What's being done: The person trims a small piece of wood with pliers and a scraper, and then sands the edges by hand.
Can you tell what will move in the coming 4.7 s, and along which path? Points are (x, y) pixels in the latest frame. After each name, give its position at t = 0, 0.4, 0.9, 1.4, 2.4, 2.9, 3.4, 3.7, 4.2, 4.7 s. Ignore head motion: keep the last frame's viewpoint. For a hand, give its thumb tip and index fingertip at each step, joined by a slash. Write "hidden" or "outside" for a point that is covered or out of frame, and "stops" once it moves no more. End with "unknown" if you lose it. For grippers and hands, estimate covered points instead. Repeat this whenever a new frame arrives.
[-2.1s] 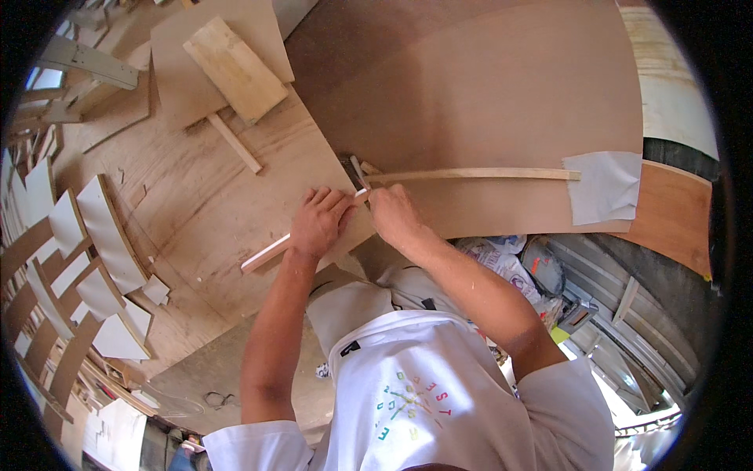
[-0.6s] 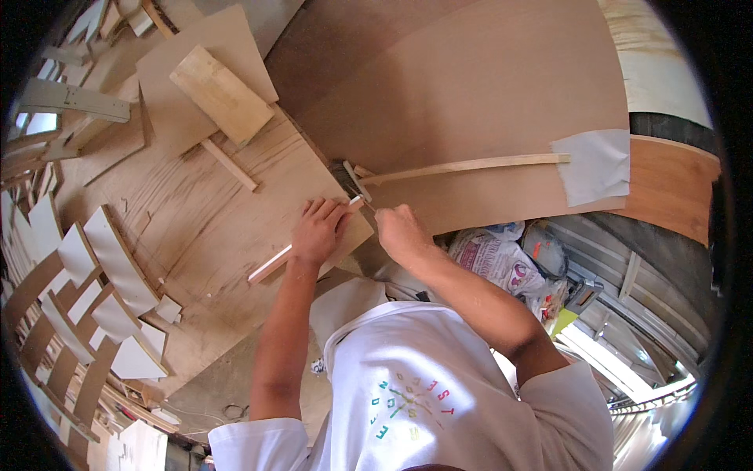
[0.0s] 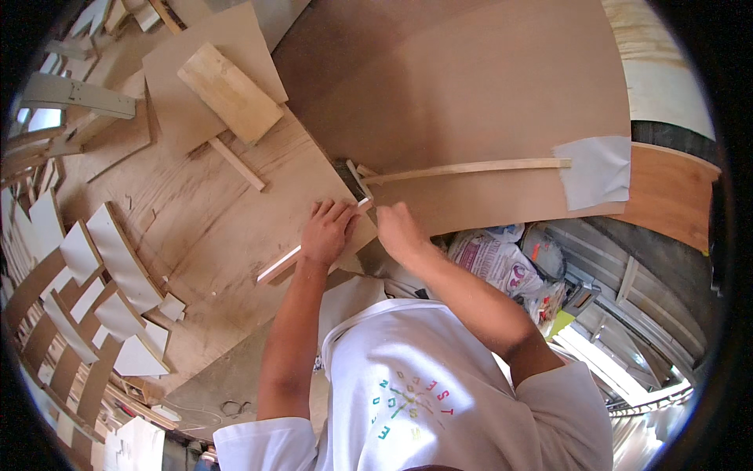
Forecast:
small wooden strip with white face: (313, 241) (314, 241) (316, 261) (347, 373) (324, 235) (368, 270) (368, 270) (320, 231) stops
red hacksaw blade: (374, 212) (385, 217) (465, 244) (473, 292) (454, 229) (485, 216) (425, 264) (408, 205) (381, 199) (381, 203)
left hand: (354, 219)/(355, 210) (356, 214)/(355, 207) (362, 228)/(357, 224) (398, 301)/(401, 306) (359, 206)/(359, 188) (438, 312)/(438, 298) (404, 277)/(400, 269) (359, 217)/(342, 199) (357, 204)/(350, 199) (360, 207)/(354, 203)
right hand: (383, 218)/(384, 221) (394, 228)/(395, 234) (472, 227)/(444, 219) (491, 294)/(450, 266) (461, 202)/(437, 191) (504, 175)/(495, 151) (439, 257)/(436, 246) (419, 218)/(421, 222) (381, 202)/(386, 208) (386, 209)/(388, 213)

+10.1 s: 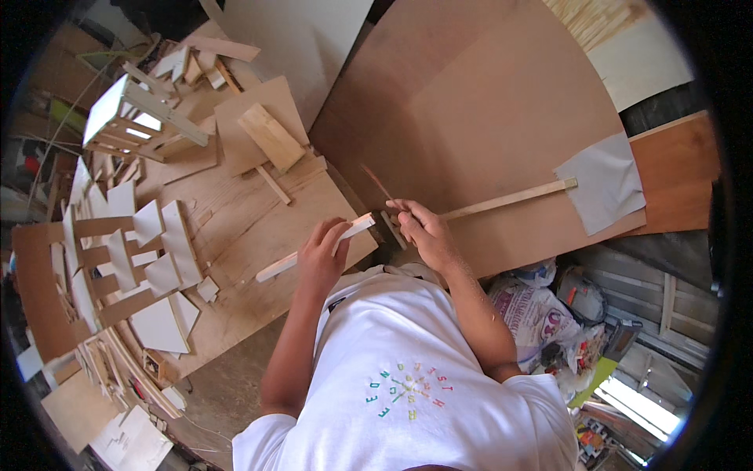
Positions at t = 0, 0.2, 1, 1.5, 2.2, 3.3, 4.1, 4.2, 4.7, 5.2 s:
small wooden strip with white face: (315, 248) (312, 279) (299, 341) (327, 308) (326, 255) (333, 257) stops
red hacksaw blade: (394, 203) (403, 214) (388, 272) (400, 284) (395, 231) (382, 230) (378, 226) (382, 232) (379, 226) (377, 224)
left hand: (348, 239)/(349, 226) (347, 263)/(350, 252) (319, 321)/(314, 310) (339, 306)/(335, 297) (358, 238)/(356, 222) (365, 234)/(358, 231) stops
right hand: (400, 214)/(390, 208) (390, 245)/(379, 228) (397, 286)/(380, 284) (410, 307)/(403, 288) (402, 247)/(399, 232) (387, 240)/(385, 232) (386, 236)/(384, 233) (388, 241)/(387, 239) (388, 237)/(388, 235) (383, 233)/(382, 226)

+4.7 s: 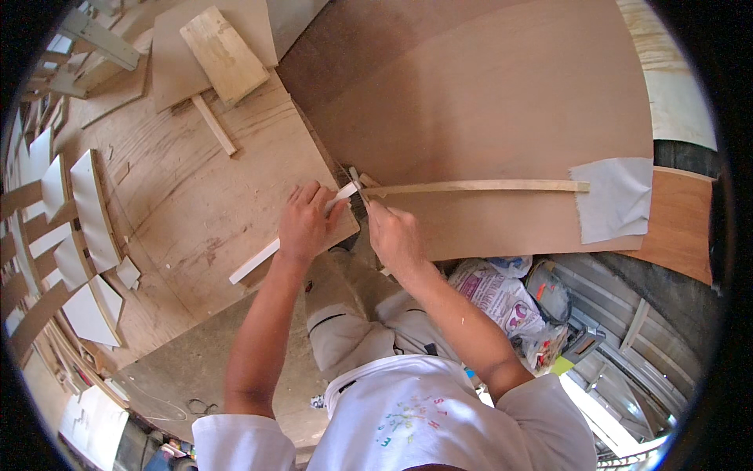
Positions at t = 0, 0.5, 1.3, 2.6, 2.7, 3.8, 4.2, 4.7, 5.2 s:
red hacksaw blade: (362, 198) (358, 193) (362, 198) (368, 210) stops
left hand: (342, 204)/(333, 195) (343, 202)/(330, 198) (341, 203)/(331, 195) (344, 209)/(334, 202) (343, 208)/(333, 202) (353, 215)/(343, 208) stops
right hand: (374, 216)/(374, 212) (366, 207)/(365, 198) (367, 211)/(368, 201) (377, 227)/(379, 229) (377, 226)/(378, 228) (376, 215)/(380, 220) (381, 222)/(384, 228) (382, 220)/(383, 223) (377, 213)/(381, 222)

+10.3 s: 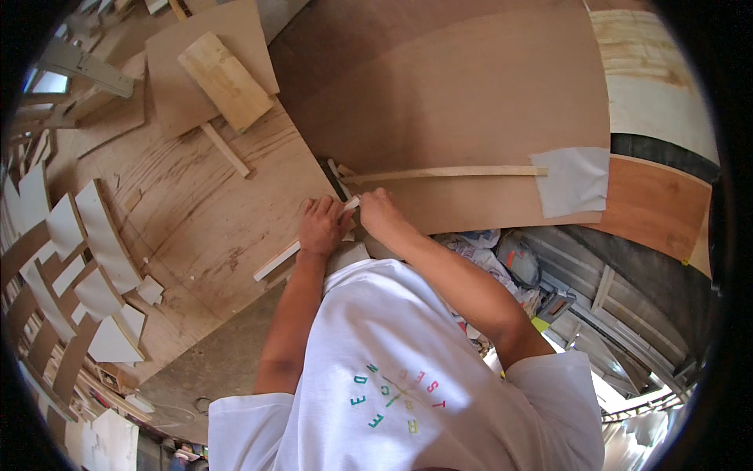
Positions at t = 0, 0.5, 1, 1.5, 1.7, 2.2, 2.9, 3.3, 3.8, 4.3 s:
small wooden strip with white face: (307, 240) (308, 239) (307, 240) (307, 240) (307, 239) (307, 240) (306, 237) (306, 228) (383, 242) (453, 381)
red hacksaw blade: (360, 203) (369, 212) (363, 209) (360, 205) (368, 215) (366, 211) (371, 214) (415, 225) (457, 225) (507, 346)
left hand: (350, 212)/(341, 209) (350, 213)/(342, 209) (348, 214)/(340, 210) (349, 215)/(341, 211) (348, 215)/(342, 210) (350, 214)/(341, 211) (349, 212)/(341, 210) (345, 197)/(335, 195) (398, 230)/(392, 222) (453, 381)/(460, 358)
right hand: (370, 208)/(371, 210) (374, 218)/(375, 220) (373, 218)/(371, 222) (371, 216)/(372, 218) (374, 220)/(374, 225) (373, 220)/(374, 223) (378, 221)/(378, 223) (425, 237)/(424, 237) (454, 231)/(441, 212) (494, 372)/(487, 352)

